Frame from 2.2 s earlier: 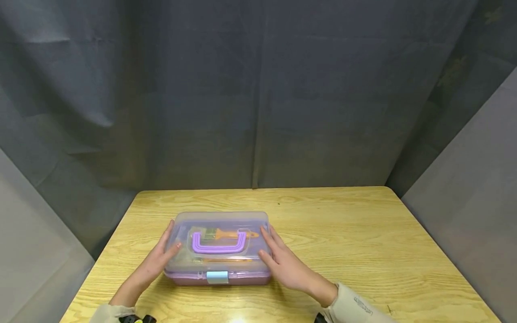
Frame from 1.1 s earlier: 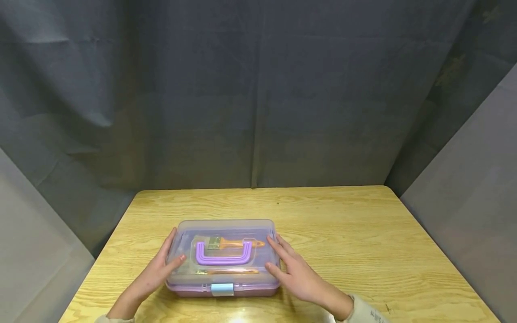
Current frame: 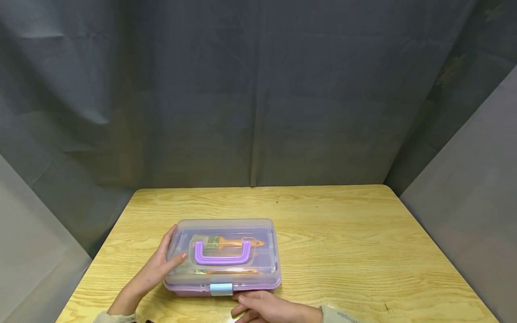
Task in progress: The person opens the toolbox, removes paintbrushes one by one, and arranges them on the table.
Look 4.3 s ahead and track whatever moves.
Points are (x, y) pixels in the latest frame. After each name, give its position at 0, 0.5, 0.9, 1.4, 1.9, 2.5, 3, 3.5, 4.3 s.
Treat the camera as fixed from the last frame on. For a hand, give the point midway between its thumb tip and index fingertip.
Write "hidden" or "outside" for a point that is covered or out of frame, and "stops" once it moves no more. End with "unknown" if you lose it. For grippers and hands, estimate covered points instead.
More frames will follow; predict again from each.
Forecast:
left hand: (191, 235) (191, 235) (192, 236) (191, 235) (192, 235) (191, 235) (192, 235) (191, 236) (189, 249)
right hand: (244, 295) (236, 289) (235, 289) (236, 289) (236, 290) (234, 297) (239, 307) (266, 279) (276, 257)

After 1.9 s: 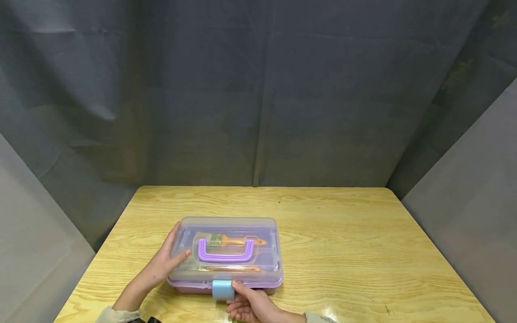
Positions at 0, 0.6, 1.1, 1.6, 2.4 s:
left hand: (195, 232) (195, 233) (195, 232) (195, 234) (192, 247)
right hand: (238, 288) (236, 295) (241, 305) (269, 278) (279, 256)

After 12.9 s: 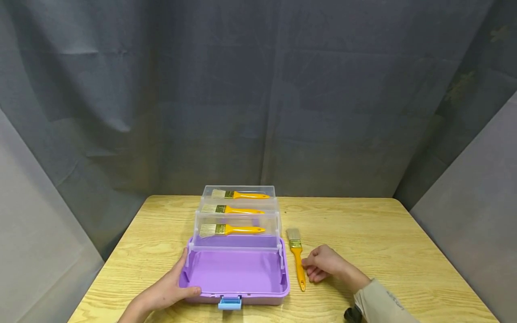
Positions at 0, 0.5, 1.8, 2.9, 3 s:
right hand: (309, 261) (288, 230) (265, 228) (253, 221) (251, 222)

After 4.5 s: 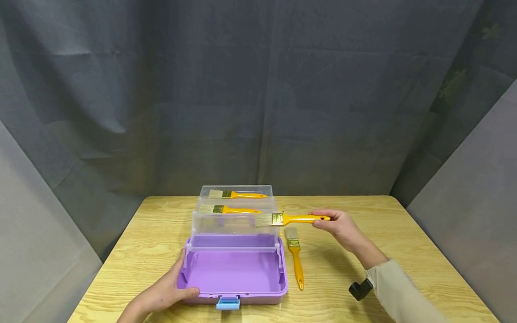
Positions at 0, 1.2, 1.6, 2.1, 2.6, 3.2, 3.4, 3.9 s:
yellow-handled paintbrush: (292, 219) (331, 230) (327, 241) (315, 250) (313, 253) stops
right hand: (317, 216) (350, 228) (345, 246) (326, 262) (325, 264) (327, 265) (321, 253) (282, 209)

